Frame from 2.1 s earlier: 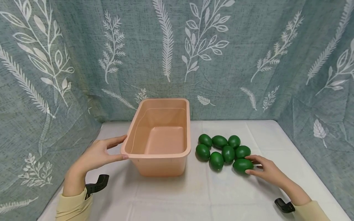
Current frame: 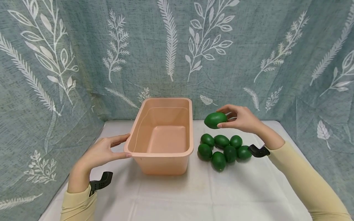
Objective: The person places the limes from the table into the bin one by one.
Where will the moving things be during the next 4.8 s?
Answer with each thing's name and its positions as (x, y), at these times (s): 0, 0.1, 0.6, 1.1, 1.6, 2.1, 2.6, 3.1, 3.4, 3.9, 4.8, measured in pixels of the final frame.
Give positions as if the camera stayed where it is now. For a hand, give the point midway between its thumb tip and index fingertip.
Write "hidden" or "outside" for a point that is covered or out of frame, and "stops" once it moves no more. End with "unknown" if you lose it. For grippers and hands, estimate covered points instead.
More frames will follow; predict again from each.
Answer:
green lime: (215, 120) (212, 118) (188, 114) (167, 115) (175, 152) stops
right hand: (209, 119) (205, 117) (182, 112) (162, 113) (164, 113) (187, 116) (208, 123) (228, 135) (236, 142) (236, 149) (238, 149)

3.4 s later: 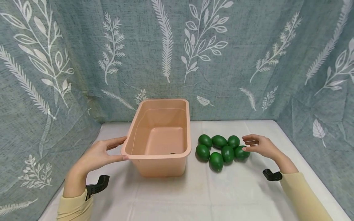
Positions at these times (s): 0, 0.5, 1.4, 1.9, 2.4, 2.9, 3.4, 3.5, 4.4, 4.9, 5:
green lime: (242, 153) (242, 152) (245, 151) (244, 140) (231, 127) (214, 115) (195, 111) (190, 111) (158, 153) stops
right hand: (233, 142) (234, 149) (235, 149) (234, 138) (222, 125) (206, 114) (187, 110) (182, 111) (165, 113) (187, 117) (190, 119)

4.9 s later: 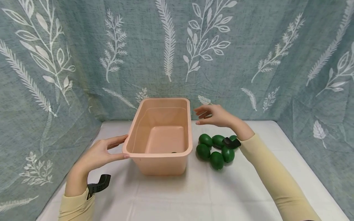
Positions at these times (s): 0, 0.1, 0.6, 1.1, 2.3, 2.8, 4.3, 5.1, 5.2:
green lime: (234, 139) (234, 139) (234, 139) (234, 139) (234, 142) (237, 144) (238, 134) (214, 118) (210, 117)
right hand: (188, 117) (191, 118) (209, 127) (221, 134) (224, 138) (226, 140) (227, 131) (204, 115) (200, 113)

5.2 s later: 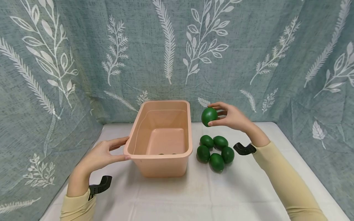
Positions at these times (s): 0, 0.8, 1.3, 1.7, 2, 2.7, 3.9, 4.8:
green lime: (209, 117) (177, 114) (165, 117) (160, 136) stops
right hand: (200, 115) (170, 111) (157, 114) (162, 114) (174, 115) (200, 124) (222, 144) (219, 150)

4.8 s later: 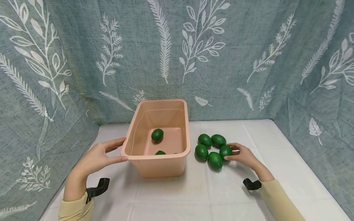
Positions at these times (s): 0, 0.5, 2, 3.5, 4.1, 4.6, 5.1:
green lime: (226, 153) (227, 154) (216, 136) (169, 120) (164, 130) stops
right hand: (217, 149) (217, 150) (208, 133) (163, 117) (167, 113) (186, 117) (199, 127)

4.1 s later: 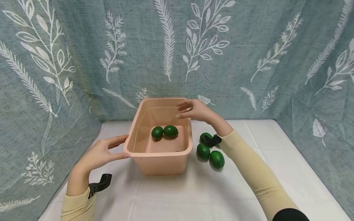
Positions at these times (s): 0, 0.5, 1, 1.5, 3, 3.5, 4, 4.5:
green lime: (217, 160) (217, 160) (217, 160) (217, 160) (217, 159) (217, 159) (220, 150) (216, 133)
right hand: (169, 111) (188, 116) (201, 126) (207, 138) (210, 157) (210, 156) (213, 148) (210, 132)

